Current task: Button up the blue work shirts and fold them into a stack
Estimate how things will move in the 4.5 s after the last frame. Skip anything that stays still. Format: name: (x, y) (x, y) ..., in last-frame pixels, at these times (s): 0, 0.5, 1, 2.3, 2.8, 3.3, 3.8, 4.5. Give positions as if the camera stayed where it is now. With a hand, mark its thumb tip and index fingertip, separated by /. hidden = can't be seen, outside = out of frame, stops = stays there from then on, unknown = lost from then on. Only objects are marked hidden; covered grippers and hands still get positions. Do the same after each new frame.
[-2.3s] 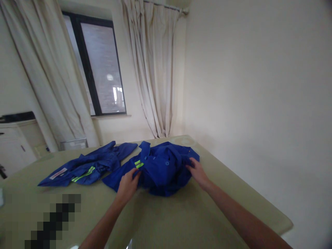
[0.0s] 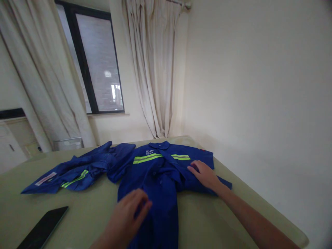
blue work shirt with neon stripes: (158, 176) (169, 172) (171, 196) (163, 185) (162, 181) (164, 192) (164, 186) (163, 175)
left hand: (143, 204)/(147, 197) (118, 178)/(120, 176) (140, 228)/(141, 217) (166, 223)/(163, 197) (153, 196)/(158, 188) outside/(170, 229) (178, 229)/(174, 198) (164, 185)/(163, 174)
right hand: (190, 168)/(191, 166) (219, 150)/(216, 152) unknown

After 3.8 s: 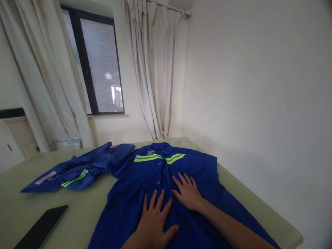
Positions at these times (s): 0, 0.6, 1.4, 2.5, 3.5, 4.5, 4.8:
blue work shirt with neon stripes: (163, 185) (163, 175) (158, 179) stops
left hand: (176, 227)/(173, 197) (163, 185)/(162, 174) (149, 193)/(157, 193) unknown
right hand: (172, 190)/(172, 177) (185, 198)/(187, 189) (153, 203)/(152, 184) (160, 183)/(159, 187) (158, 192)/(154, 196) (154, 191)/(155, 191) (154, 192)/(156, 190)

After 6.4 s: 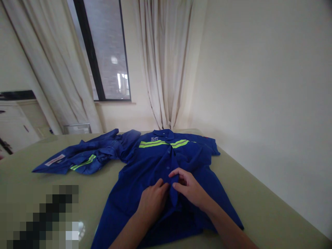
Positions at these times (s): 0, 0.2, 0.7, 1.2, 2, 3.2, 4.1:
left hand: (164, 191)/(168, 191) (161, 191)/(164, 189) (168, 191)/(171, 194) (164, 184)/(163, 194) (165, 187)/(168, 186) (163, 185)/(166, 182) (166, 183)/(165, 186)
right hand: (174, 186)/(170, 177) (173, 186)/(171, 171) (165, 186)/(171, 174) (171, 181)/(171, 182) (177, 181)/(177, 182) (166, 185)/(167, 186) (168, 185)/(168, 186)

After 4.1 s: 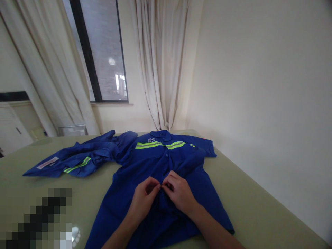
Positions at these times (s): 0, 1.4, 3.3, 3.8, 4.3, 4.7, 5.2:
blue work shirt with neon stripes: (163, 174) (164, 179) (165, 190) (167, 188) (165, 181) (164, 178) (164, 173)
left hand: (161, 185)/(161, 188) (158, 193)/(162, 186) outside outside outside (170, 185)/(172, 191) (162, 180)/(164, 175)
right hand: (164, 186)/(163, 187) (170, 176)/(176, 181) outside outside (169, 178)/(171, 177) (170, 167)/(169, 172) (170, 172)/(173, 168)

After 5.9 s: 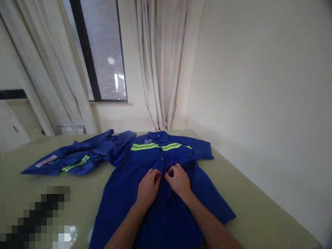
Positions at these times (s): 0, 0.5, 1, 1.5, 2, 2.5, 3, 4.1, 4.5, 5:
left hand: (158, 177)/(161, 176) (159, 177)/(162, 177) (158, 176)/(160, 176) (159, 177)/(161, 177) (159, 176)/(162, 176) (160, 175)/(163, 176) (162, 173)/(162, 176) (160, 174)/(162, 173) (159, 174)/(162, 178) (162, 188)/(163, 173)
right hand: (167, 173)/(169, 175) (167, 172)/(170, 174) (174, 171)/(172, 168) (174, 169)/(172, 171) (167, 176)/(164, 175) (165, 174)/(160, 174) (165, 175)/(161, 176) (163, 173)/(163, 174) (166, 170)/(163, 171) (174, 177)/(173, 178)

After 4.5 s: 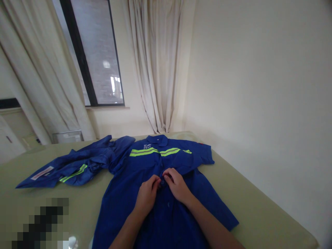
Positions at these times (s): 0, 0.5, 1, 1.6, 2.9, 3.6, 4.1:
blue work shirt with neon stripes: (162, 180) (166, 183) (167, 191) stops
left hand: (159, 180)/(162, 184) (162, 194)/(162, 178) (158, 200)/(164, 187) (160, 182)/(164, 175) (162, 175)/(164, 175) (163, 173)/(167, 174) (164, 174)/(167, 175)
right hand: (165, 176)/(162, 177) (174, 182)/(173, 183) (178, 179)/(174, 177) (171, 162)/(171, 164) (172, 176)/(169, 175) (169, 171)/(165, 174) (169, 173)/(167, 173)

